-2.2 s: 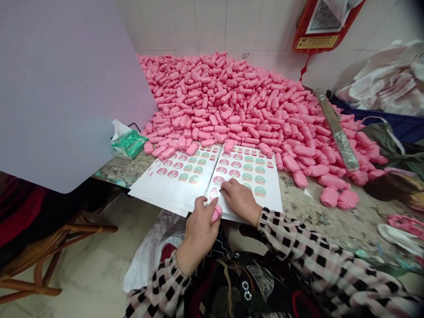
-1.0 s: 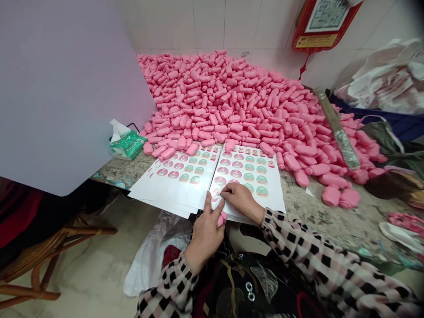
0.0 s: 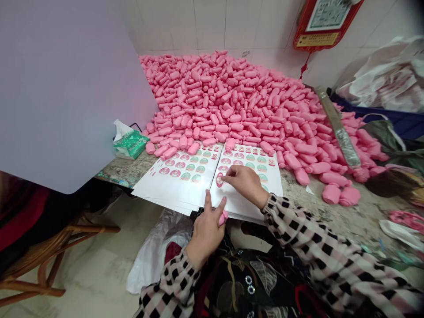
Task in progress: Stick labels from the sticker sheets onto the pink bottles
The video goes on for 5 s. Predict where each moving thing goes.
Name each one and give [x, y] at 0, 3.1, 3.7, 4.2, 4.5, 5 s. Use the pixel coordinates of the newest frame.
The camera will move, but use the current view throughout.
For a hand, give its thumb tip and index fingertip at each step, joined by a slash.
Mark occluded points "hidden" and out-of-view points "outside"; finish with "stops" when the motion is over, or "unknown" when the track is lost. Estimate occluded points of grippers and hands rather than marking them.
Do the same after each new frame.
pink bottle: [230, 144] [238, 156] [290, 191] stops
left hand: [221, 220]/[225, 200] [193, 245]/[201, 241] [234, 214]/[228, 193] [217, 202]/[206, 193] [216, 198]/[207, 193] [224, 188]/[217, 180]
right hand: [224, 178]/[229, 181] [244, 158]/[246, 156] [300, 206]/[297, 199] [296, 207]/[296, 200] stops

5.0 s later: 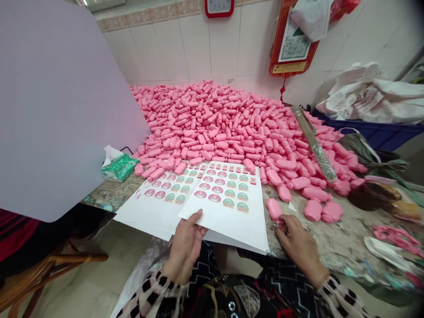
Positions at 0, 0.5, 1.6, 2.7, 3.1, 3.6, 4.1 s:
pink bottle: [274, 208] [274, 208] [278, 211] [245, 194] [251, 189] stops
white sticker sheet: [225, 200] [171, 221] [164, 194] stops
small metal pick: [280, 224] [279, 226] [289, 224] [264, 187] [263, 189] hidden hidden
left hand: [201, 211]/[196, 202] [129, 250]/[129, 242] [127, 211]/[99, 210] [248, 199]/[247, 197] [254, 197]/[253, 192] [254, 198]/[255, 187] [257, 201]/[256, 184]
right hand: [279, 228]/[278, 219] [279, 228]/[279, 220] [282, 226]/[285, 219] [266, 187]/[264, 189] [265, 188]/[263, 190] [264, 190]/[262, 192] [260, 187]/[263, 191]

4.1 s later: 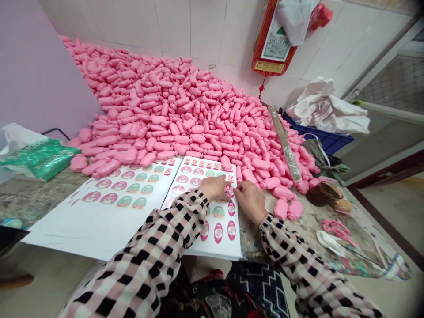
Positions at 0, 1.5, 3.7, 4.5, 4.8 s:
pink bottle: [227, 188] [218, 199] hidden hidden hidden
pink bottle: hidden hidden [232, 199] [228, 226] [229, 228]
oval pink label: [231, 192] [219, 199] hidden hidden hidden
left hand: [232, 203]/[231, 184] [214, 177]/[228, 184] [155, 293]/[159, 292] [231, 232]/[230, 228] [235, 240]/[236, 221]
right hand: [236, 188]/[238, 192] [225, 195]/[228, 200] [237, 203]/[235, 193] [243, 206]/[241, 207] [242, 206]/[240, 207]

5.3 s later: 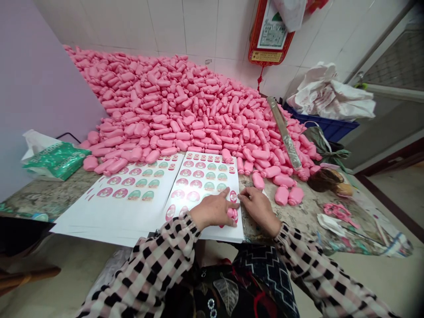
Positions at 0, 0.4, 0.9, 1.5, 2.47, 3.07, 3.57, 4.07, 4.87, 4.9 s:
pink bottle: [232, 214] [231, 214] [215, 203] [217, 204] [193, 252] hidden hidden hidden hidden hidden
pink bottle: [227, 155] [227, 155] [227, 155] [227, 155] [227, 155] [226, 156] [216, 203] [221, 242] [230, 240] [230, 240]
oval pink label: [233, 196] [233, 196] [235, 187] [219, 205] [193, 255] hidden hidden hidden hidden hidden
left hand: [238, 228]/[240, 207] [236, 229]/[241, 209] [221, 186]/[226, 192] [208, 182]/[226, 190] [199, 242]/[207, 239] unknown
right hand: [240, 196]/[241, 198] [236, 194]/[241, 197] [240, 187]/[245, 191] [225, 201]/[229, 206] [222, 208]/[223, 205] [226, 162]/[230, 156] [223, 194]/[225, 193] [240, 219]/[237, 222] [244, 216]/[242, 217] [243, 216]/[242, 217]

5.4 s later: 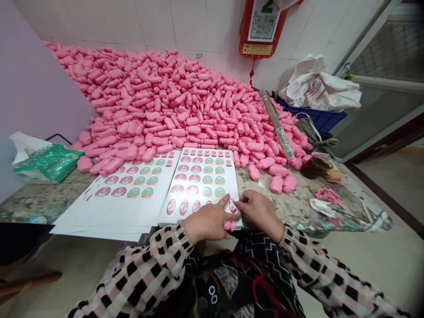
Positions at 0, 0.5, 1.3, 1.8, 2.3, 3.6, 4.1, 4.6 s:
pink bottle: [229, 226] [229, 228] [228, 230] [228, 229] [211, 211] [213, 242] [130, 294] hidden
oval pink label: [233, 206] [232, 205] [232, 206] [233, 206] [241, 191] [213, 242] hidden hidden
left hand: [228, 240]/[241, 218] [229, 239]/[242, 220] [229, 241]/[241, 221] [229, 240]/[241, 222] [224, 195]/[229, 194] [227, 230]/[224, 219] [139, 284]/[144, 290] [156, 268]/[153, 286]
right hand: [237, 201]/[242, 206] [237, 201]/[243, 205] [239, 203]/[242, 207] [237, 202]/[243, 206] [246, 193]/[252, 197] [217, 217]/[220, 210] [253, 175]/[255, 171] [250, 178]/[254, 172]

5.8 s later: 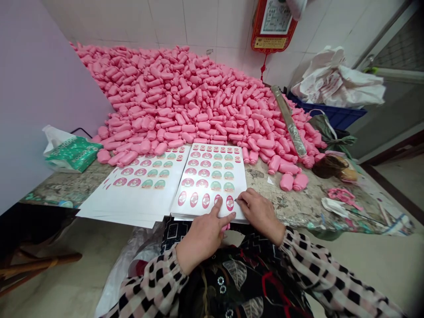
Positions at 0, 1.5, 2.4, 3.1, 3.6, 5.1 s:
pink bottle: [226, 227] [225, 227] [207, 214] [209, 228] [148, 283] hidden
pink bottle: [286, 182] [286, 182] [286, 182] [286, 182] [287, 179] [218, 225]
oval pink label: [230, 202] [230, 202] [213, 209] [210, 229] hidden hidden
left hand: [223, 233]/[234, 215] [223, 231]/[236, 212] [202, 192]/[215, 190] [215, 210]/[219, 207] [152, 274]/[153, 279] [212, 232]/[224, 211]
right hand: [240, 200]/[240, 203] [233, 196]/[239, 200] [220, 210]/[225, 213] [218, 218]/[222, 211] [286, 181]/[290, 178] [227, 198]/[228, 200]

